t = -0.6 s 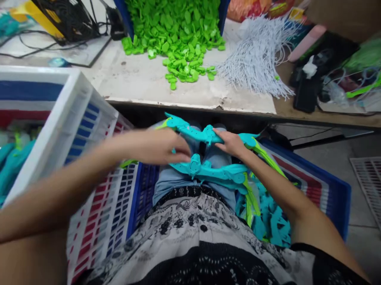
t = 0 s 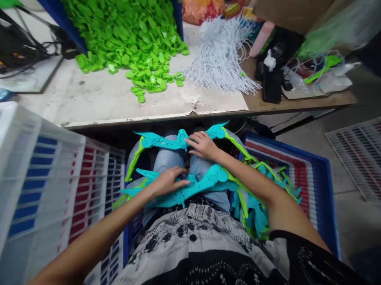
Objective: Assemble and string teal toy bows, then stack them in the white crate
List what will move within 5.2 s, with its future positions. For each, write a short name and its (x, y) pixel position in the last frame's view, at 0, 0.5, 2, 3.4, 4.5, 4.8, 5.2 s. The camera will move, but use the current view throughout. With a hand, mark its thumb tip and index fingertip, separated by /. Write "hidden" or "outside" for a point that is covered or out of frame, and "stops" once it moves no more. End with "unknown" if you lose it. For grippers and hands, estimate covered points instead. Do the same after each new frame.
teal toy bow with green limbs: (182, 140) (182, 139) (180, 144) (185, 152) (187, 139) (186, 138) (184, 137)
teal toy bow with green limbs: (189, 187) (177, 188) stops
small green plastic cap: hidden hidden hidden hidden (189, 101) (188, 103) (187, 138)
left hand: (187, 179)/(185, 172) (147, 151)/(133, 138) (128, 157)/(130, 147) (220, 143)/(220, 129) (191, 146)/(188, 127) (188, 136)/(187, 128) (187, 125)/(185, 131)
right hand: (189, 153)/(185, 141) (217, 146)/(221, 133) (131, 139)/(136, 139) (238, 143)/(237, 152) (192, 98)/(194, 101) (186, 104)/(186, 102) (187, 142)/(186, 139)

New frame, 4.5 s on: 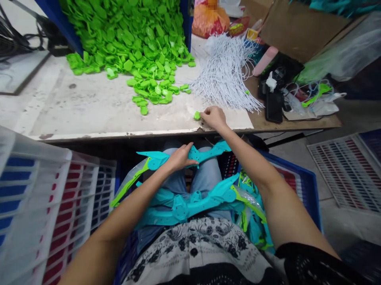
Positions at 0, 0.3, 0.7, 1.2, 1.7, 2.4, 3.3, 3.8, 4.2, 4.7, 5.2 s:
small green plastic cap: (197, 116) (197, 119) (194, 155) (193, 154) (192, 154) (198, 154) (189, 153) (187, 153) (188, 152) hidden hidden
white bow string: hidden hidden hidden hidden hidden hidden (259, 137) (253, 145) (172, 155) (205, 192) (173, 169)
left hand: (197, 163)/(194, 142) (195, 153)/(193, 143) (195, 142)/(192, 147) (196, 151)/(194, 147) (197, 149)/(192, 144) (205, 140)/(202, 137) (249, 165)/(250, 165) (251, 167)/(249, 169) unknown
right hand: (202, 114)/(202, 116) (195, 119)/(194, 117) (195, 161)/(193, 156) (192, 159)/(191, 144) (236, 118)/(231, 118) (254, 105)/(252, 105) (263, 163)/(261, 163) (254, 166)/(256, 160) (257, 170)/(270, 158) (179, 166)/(170, 153) (186, 157)/(178, 147)

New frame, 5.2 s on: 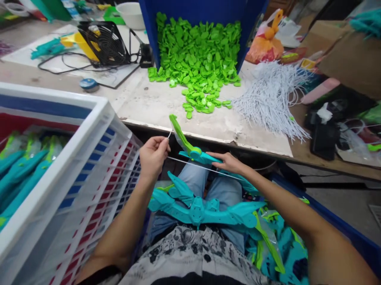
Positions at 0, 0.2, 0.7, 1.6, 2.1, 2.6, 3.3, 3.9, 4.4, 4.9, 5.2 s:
teal toy bow with green limbs: (219, 165) (217, 164) (216, 164) (218, 171) (217, 173) (221, 172) (226, 174) (226, 175) (230, 172) (229, 167) (226, 161)
white bow string: (205, 169) (204, 162) (203, 160) (202, 169) (201, 170) (204, 155) (237, 160) (240, 163) (245, 166) (231, 152) hidden
left hand: (170, 140)/(168, 142) (172, 127)/(171, 130) (171, 124)/(171, 127) (166, 133)/(163, 131) (165, 134)/(163, 132) (168, 133)/(173, 134) (162, 120)/(160, 122) (160, 122)/(162, 122) (168, 124)/(169, 124) (162, 118)/(162, 116) (192, 134)/(194, 131)
right hand: (214, 164)/(207, 153) (213, 164)/(207, 153) (213, 165)/(206, 154) (167, 126)/(167, 127) (165, 128)/(168, 129) (188, 79)/(185, 86) (163, 118)/(159, 119) (163, 120)/(160, 121) (172, 120)/(170, 123) (219, 101)/(215, 101) (225, 102)/(225, 102)

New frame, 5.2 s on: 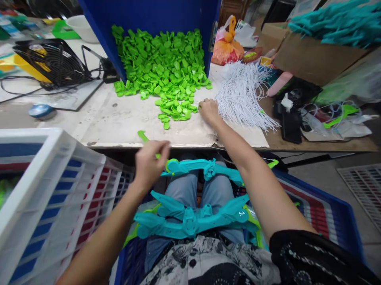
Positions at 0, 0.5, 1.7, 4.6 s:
teal toy bow with green limbs: (189, 222) (189, 222) (189, 222) (191, 209)
small green plastic cap: hidden (204, 103) (213, 176) hidden
left hand: (170, 148)/(172, 144) (209, 174)/(207, 159) (214, 173)/(210, 168) (84, 225)/(101, 195)
right hand: (200, 107)/(200, 106) (204, 106)/(201, 99) (212, 180)/(211, 173) (213, 211)/(201, 200)

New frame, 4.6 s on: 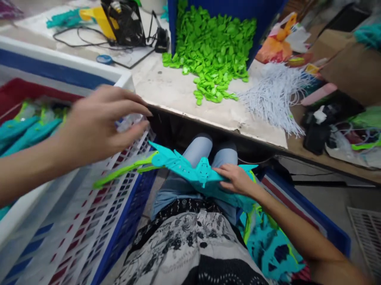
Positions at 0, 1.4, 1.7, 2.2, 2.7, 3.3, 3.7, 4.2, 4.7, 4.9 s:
teal toy bow with green limbs: (203, 172) (213, 151) (212, 150) (212, 151) (212, 151) (213, 151) (218, 148) (218, 152) stops
teal toy bow with green limbs: (211, 190) (211, 190) (211, 190) (211, 190) (211, 190) (211, 190) (211, 190) (210, 186) (213, 182) (213, 181)
small green plastic cap: hidden (215, 153) (213, 153) (213, 153) (213, 153) (214, 145) hidden hidden hidden hidden
small green plastic cap: hidden hidden hidden hidden hidden (224, 99) (235, 111) (229, 156) (215, 183) (216, 182)
small green plastic cap: hidden hidden hidden hidden hidden (218, 100) (220, 110) stops
left hand: (159, 125)/(162, 119) (217, 143)/(215, 145) (218, 147)/(215, 149) (218, 148)/(216, 148) (216, 149)/(215, 148) (210, 154)/(218, 146) (220, 150)/(215, 148) (216, 183)/(215, 177) (221, 178)/(217, 179) (220, 180)/(217, 179)
right hand: (220, 180)/(213, 169) (215, 157)/(213, 152) (213, 155)/(211, 151) (210, 156)/(212, 142) (212, 153)/(212, 144) (221, 101)/(221, 99) (233, 112)/(232, 111) (227, 159)/(225, 150) (215, 190)/(212, 182) (215, 188)/(213, 180)

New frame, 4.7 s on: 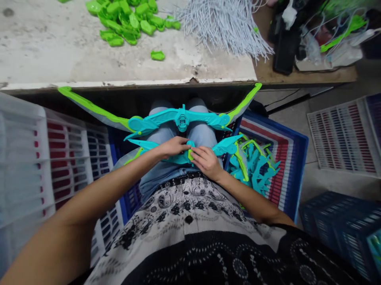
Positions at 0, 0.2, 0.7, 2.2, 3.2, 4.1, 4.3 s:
small green plastic cap: (157, 55) (157, 55) (157, 55) (183, 67) (182, 125) (183, 124) (183, 121)
left hand: (194, 147)/(192, 149) (193, 150)/(192, 149) (193, 151)/(191, 151) (182, 111)/(179, 113) (185, 123)/(179, 117) stops
right hand: (193, 161)/(188, 155) (192, 159)/(187, 153) (188, 157)/(191, 144) (178, 65)/(185, 64) (182, 127)/(182, 118) (183, 127)/(181, 117) (182, 124)/(184, 104)

